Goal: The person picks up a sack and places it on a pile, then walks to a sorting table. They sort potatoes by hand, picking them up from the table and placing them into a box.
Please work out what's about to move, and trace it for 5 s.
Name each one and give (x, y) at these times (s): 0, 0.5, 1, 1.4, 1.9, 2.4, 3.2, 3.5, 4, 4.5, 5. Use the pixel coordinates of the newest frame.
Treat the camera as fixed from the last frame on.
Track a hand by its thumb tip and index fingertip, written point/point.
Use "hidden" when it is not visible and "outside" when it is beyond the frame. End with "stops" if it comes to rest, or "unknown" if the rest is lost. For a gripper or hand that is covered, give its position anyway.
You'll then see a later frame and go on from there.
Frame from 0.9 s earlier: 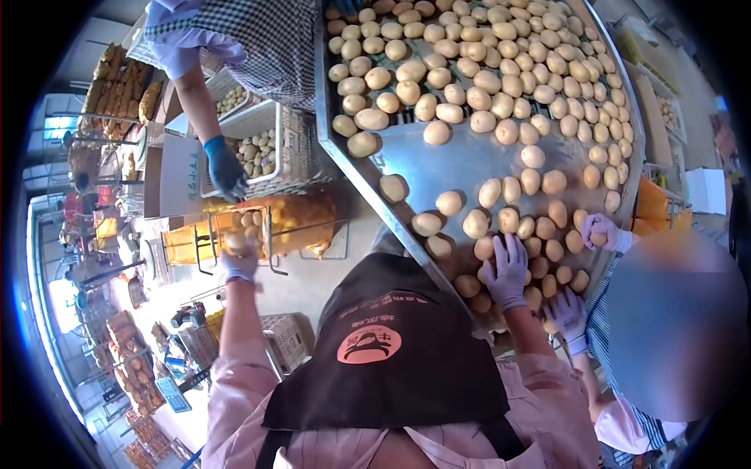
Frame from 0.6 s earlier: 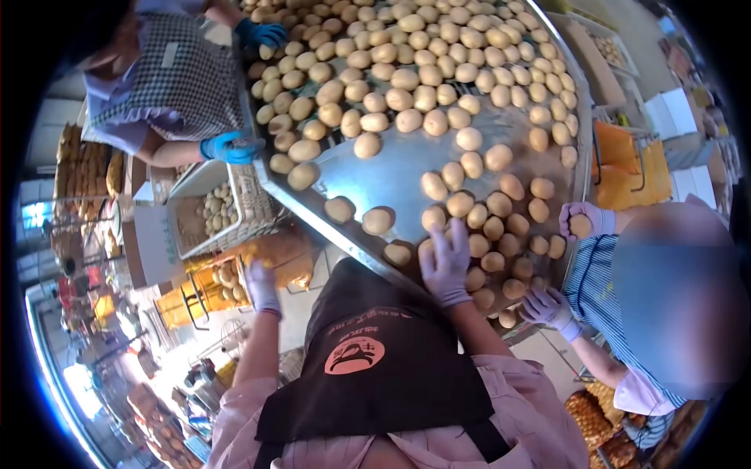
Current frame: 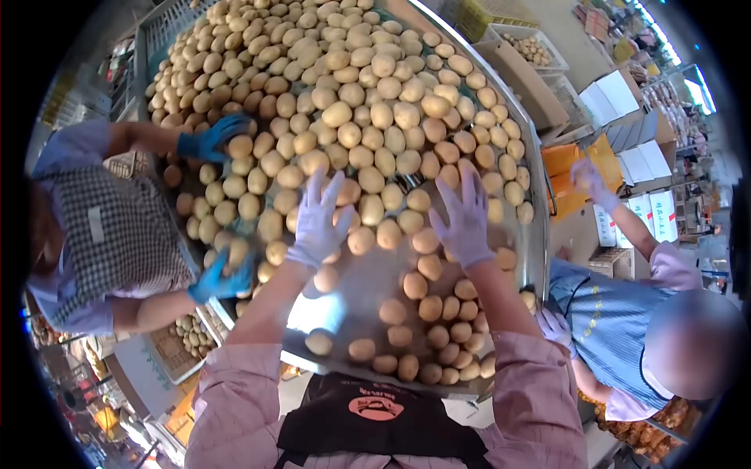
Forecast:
handful of yellow potatoes: hidden hidden hidden hidden hidden hidden (413, 316) (403, 318) (341, 420) (289, 416) (283, 413)
left hand: (349, 208)/(342, 172) (346, 81)/(336, 66) (372, 121)/(370, 117) (409, 295)/(416, 260) (343, 368)/(348, 351) (336, 388)/(334, 369) (342, 388)/(337, 368) (346, 388)/(340, 365) (325, 387)/(345, 375) (274, 388)/(286, 373) (268, 376)/(289, 370)
right hand: (435, 210)/(441, 179) (402, 63)/(392, 54) (410, 115)/(405, 110) (446, 253)/(463, 234) (440, 376)/(446, 359) (385, 363)/(385, 349) (389, 293)/(409, 257) (384, 295)/(404, 258) (366, 358)/(369, 337) (327, 332)/(317, 320) (308, 324)/(290, 314)

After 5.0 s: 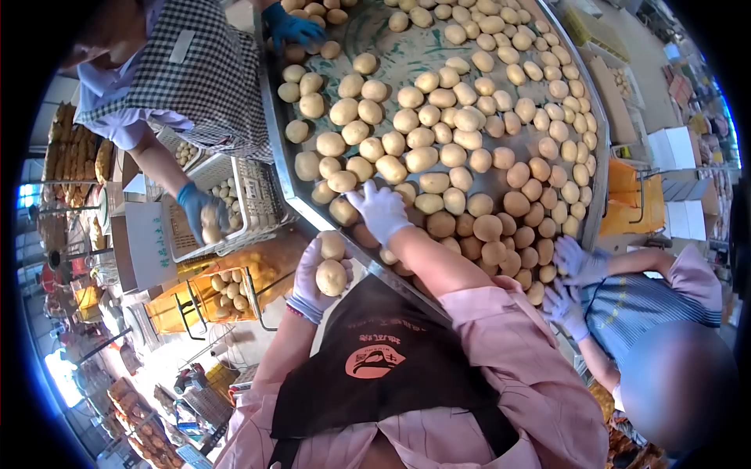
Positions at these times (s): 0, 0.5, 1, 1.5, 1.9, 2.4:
handful of yellow potatoes: (331, 265) (321, 296) (301, 336) (225, 304) (245, 302) hidden
yellow potato: hidden (389, 210) (377, 316) (434, 278) hidden hidden
left hand: (313, 238)/(338, 241) (310, 265)/(335, 266) (303, 303)/(327, 289) (214, 307)/(221, 296) (382, 207)/(383, 192) (435, 218)/(446, 187)
right hand: (370, 208)/(354, 194) (382, 220)/(386, 196) (357, 277)/(354, 261) (433, 246)/(437, 233) (467, 290)/(473, 281) (497, 227)/(501, 214)

